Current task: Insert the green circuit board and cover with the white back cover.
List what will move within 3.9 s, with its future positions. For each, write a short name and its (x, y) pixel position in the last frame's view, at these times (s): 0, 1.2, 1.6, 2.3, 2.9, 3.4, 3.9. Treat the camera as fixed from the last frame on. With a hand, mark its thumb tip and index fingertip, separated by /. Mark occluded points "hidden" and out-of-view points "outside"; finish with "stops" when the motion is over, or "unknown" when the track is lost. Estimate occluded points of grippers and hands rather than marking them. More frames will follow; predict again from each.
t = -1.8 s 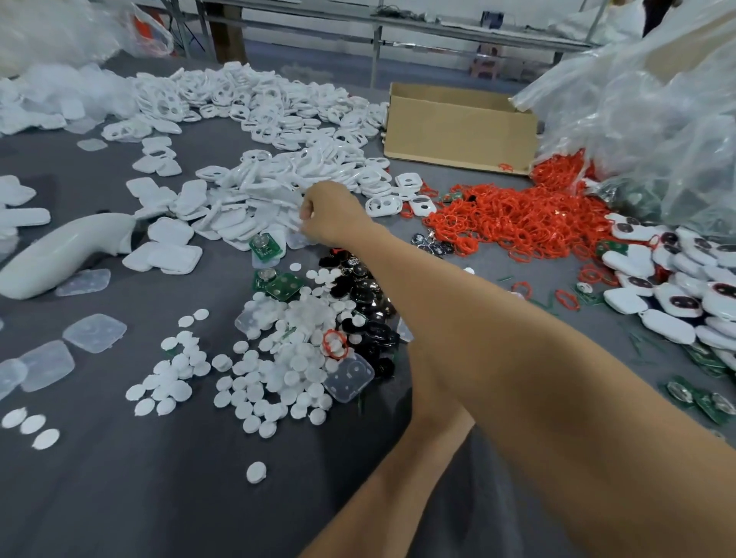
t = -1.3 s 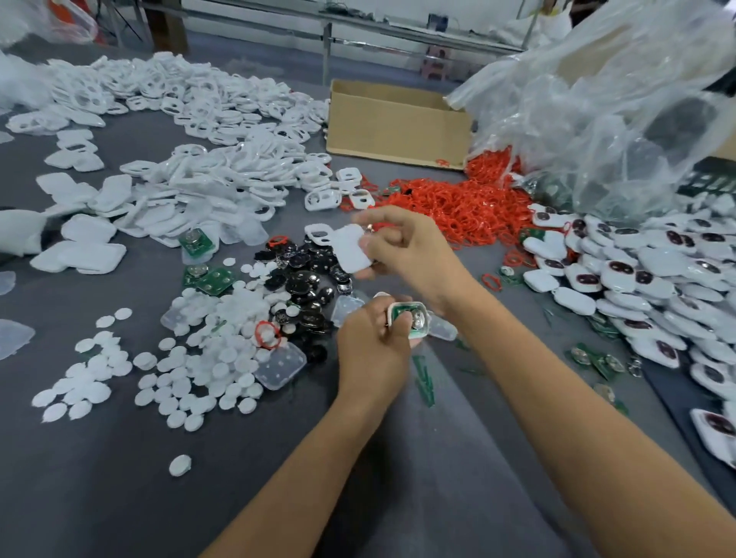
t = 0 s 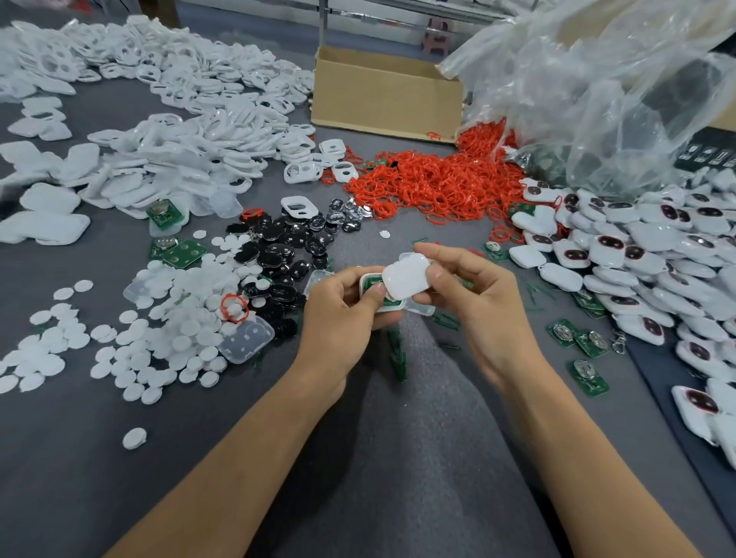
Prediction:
white back cover: (406, 276) (412, 278) (393, 290) (392, 292) (395, 301) (389, 304) (393, 293)
white casing with green circuit board: (379, 292) (381, 293) (374, 293) (379, 303) (390, 309) (386, 310) (389, 296)
left hand: (382, 287)/(394, 273) (376, 288)/(395, 280) (364, 268)/(395, 277) (369, 277)/(397, 283) (381, 281)/(403, 293) (374, 285)/(400, 289) (381, 280)/(388, 277)
right hand: (425, 272)/(414, 249) (413, 291)/(407, 258) (398, 306)/(390, 275) (393, 310)/(386, 279) (387, 321)/(386, 285) (379, 324)/(380, 291) (397, 292)/(392, 279)

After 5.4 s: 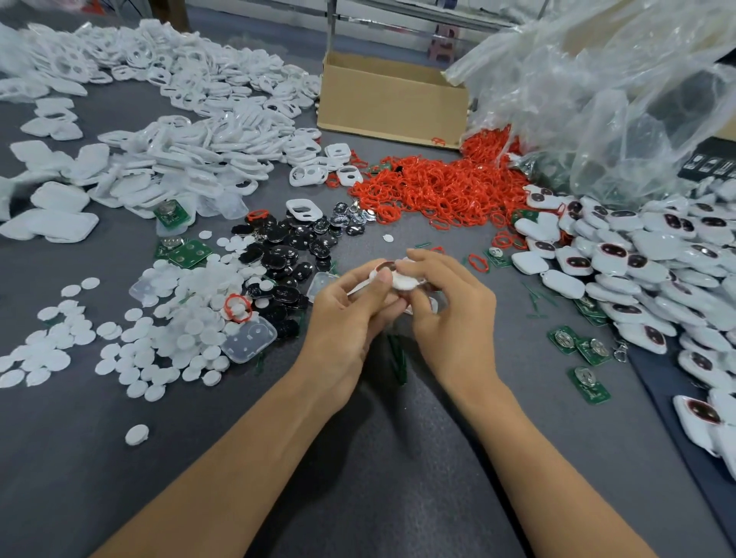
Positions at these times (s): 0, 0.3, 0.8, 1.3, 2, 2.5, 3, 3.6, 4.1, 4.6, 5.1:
white back cover: (399, 283) hidden hidden hidden hidden hidden (410, 266) (403, 285) hidden hidden hidden
white casing with green circuit board: (397, 276) (382, 273) (401, 287) (404, 287) (403, 286) (405, 285) (407, 273) (403, 288) (405, 277) (404, 293) (402, 284)
left hand: (388, 274)/(392, 258) (377, 284)/(381, 249) (392, 297)/(407, 264) (396, 296)/(414, 265) (395, 297)/(411, 264) (398, 294)/(410, 264) (396, 276)/(405, 261) (404, 286)/(415, 279) (389, 278)/(393, 252) (391, 283)/(402, 261) (380, 280)/(385, 262)
right hand: (411, 291)/(396, 267) (386, 294)/(394, 261) (399, 303)/(400, 270) (400, 303)/(400, 272) (400, 300)/(399, 274) (401, 300)/(401, 274) (413, 280)/(417, 269) (412, 281)/(415, 282) (410, 284)/(407, 273) (398, 306)/(389, 282) (378, 306)/(398, 268)

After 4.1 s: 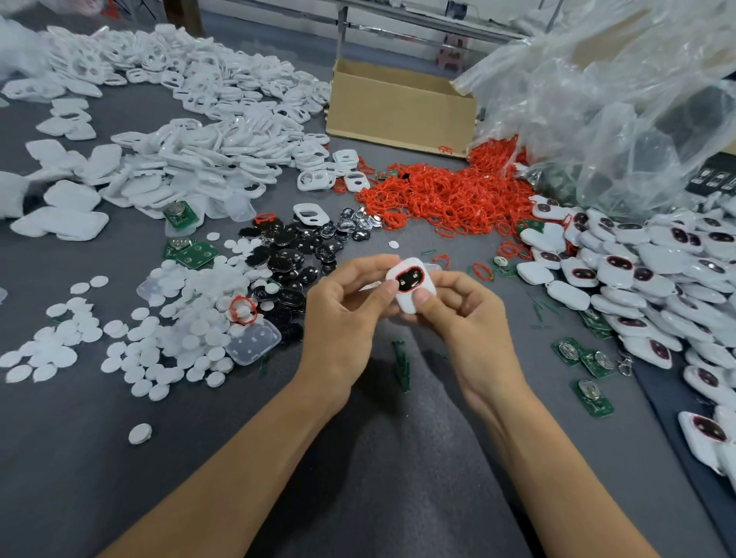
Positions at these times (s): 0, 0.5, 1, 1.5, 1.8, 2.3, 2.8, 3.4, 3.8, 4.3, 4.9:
white back cover: hidden hidden hidden (409, 306) (395, 311) hidden hidden hidden hidden (391, 294) hidden
white casing with green circuit board: (411, 284) (409, 300) (407, 291) (406, 304) (396, 311) (407, 283) (399, 294) (400, 293) (402, 307) (391, 294) (418, 289)
left hand: (395, 284)/(399, 259) (397, 289)/(408, 268) (385, 287)/(391, 268) (387, 294)/(399, 290) (356, 280)/(370, 268) (333, 264)/(356, 260) (357, 288)/(384, 276) (379, 293)/(392, 268) (367, 288)/(382, 268) (337, 274)/(360, 261) (343, 273)/(366, 265)
right hand: (415, 292)/(413, 280) (402, 313)/(394, 289) (382, 312)/(404, 275) (383, 322)/(394, 288) (366, 320)/(387, 318) (386, 296)/(394, 271) (400, 303)/(396, 279) (393, 301)/(390, 277) (379, 317)/(386, 281) (369, 305)/(387, 272) (411, 298)/(408, 257)

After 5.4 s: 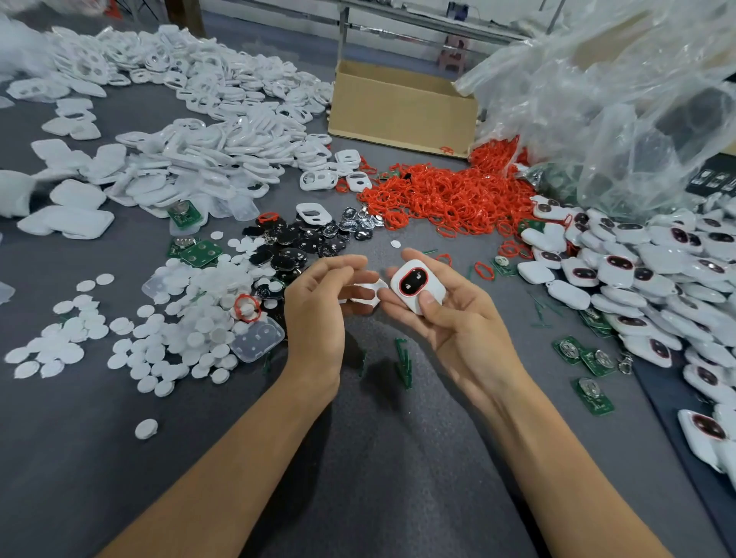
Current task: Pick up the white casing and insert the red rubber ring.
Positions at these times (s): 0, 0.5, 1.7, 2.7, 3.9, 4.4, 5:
white casing with oval opening: (314, 214) (314, 214) (302, 206) (352, 263) (375, 283) (377, 284) (394, 291)
red rubber ring: (444, 259) (444, 259) (444, 259) (444, 259) (414, 283) (409, 283) (400, 282)
left hand: (344, 271)/(368, 262) (344, 272)/(369, 264) (360, 296)/(380, 285) (353, 251)/(376, 259) (398, 287)/(396, 286) (407, 291)/(405, 291) (412, 296)/(417, 288)
right hand: (412, 298)/(400, 257) (420, 295)/(408, 268) (307, 216)/(317, 227) (361, 273)/(361, 295) (422, 281)/(418, 274) (415, 288)/(415, 283) (412, 279)/(410, 276)

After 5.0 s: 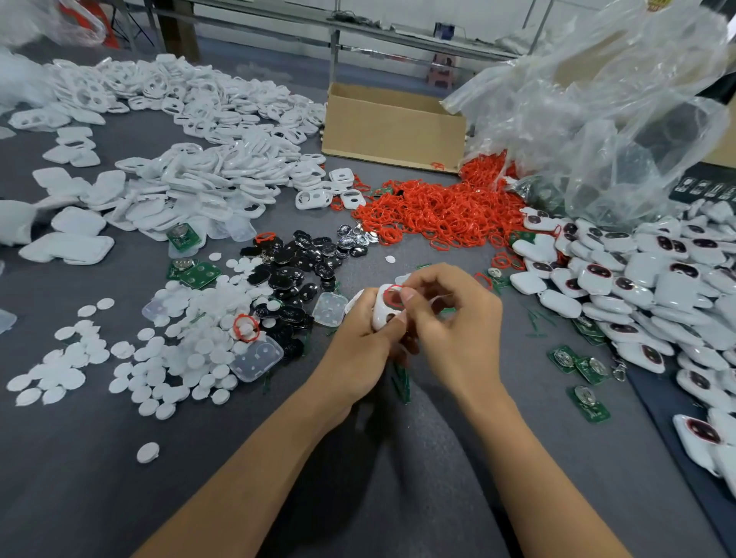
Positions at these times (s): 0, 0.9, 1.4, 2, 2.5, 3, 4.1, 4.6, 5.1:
white casing with oval opening: (389, 307) (387, 305) (392, 315) (393, 314) (392, 315) (388, 314) (397, 312) (387, 314) (392, 330)
left hand: (407, 311)/(411, 302) (403, 312)/(412, 293) (383, 285)/(413, 296) (390, 288)/(417, 295) (390, 288)/(417, 297) (386, 284)/(414, 297) (394, 295)/(415, 294) (396, 306)/(412, 302) (387, 326)/(400, 327)
right hand: (407, 295)/(404, 292) (400, 293)/(402, 289) (408, 299)/(403, 297) (410, 294)/(403, 291) (412, 293)/(403, 291) (410, 293)/(402, 293) (404, 297)/(388, 287) (399, 298)/(381, 290) (322, 282)/(300, 290)

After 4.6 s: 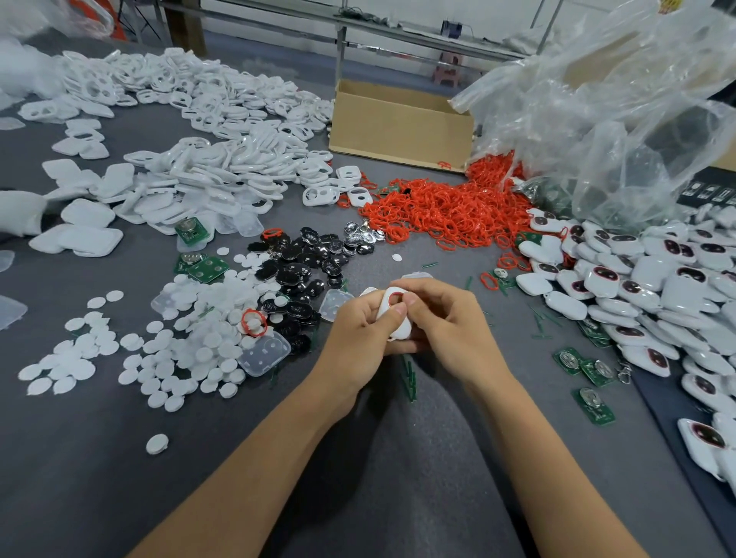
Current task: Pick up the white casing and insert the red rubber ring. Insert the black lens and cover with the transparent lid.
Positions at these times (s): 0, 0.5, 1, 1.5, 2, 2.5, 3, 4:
white casing with oval opening: (394, 312) (399, 328) (389, 315) (391, 304) (392, 300) (392, 304) (397, 305) (410, 303)
red rubber ring: (396, 299) (395, 302) (395, 305) (396, 297) (395, 292) (395, 299) (400, 299) (410, 297)
black oval lens: hidden hidden hidden (446, 293) (423, 293) (397, 301) (401, 300) (410, 297)
left hand: (404, 304)/(419, 301) (394, 324)/(407, 325) (395, 305)/(405, 295) (403, 299)/(407, 282) (400, 296)/(406, 284) (398, 300)/(406, 284) (402, 304)/(403, 286) (395, 287)/(398, 315)
right hand: (406, 296)/(389, 288) (330, 278)/(307, 286) (348, 247)/(339, 241) (451, 284)/(447, 286) (430, 300)/(427, 291) (410, 316)/(409, 303) (404, 312)/(406, 299) (420, 297)/(410, 305)

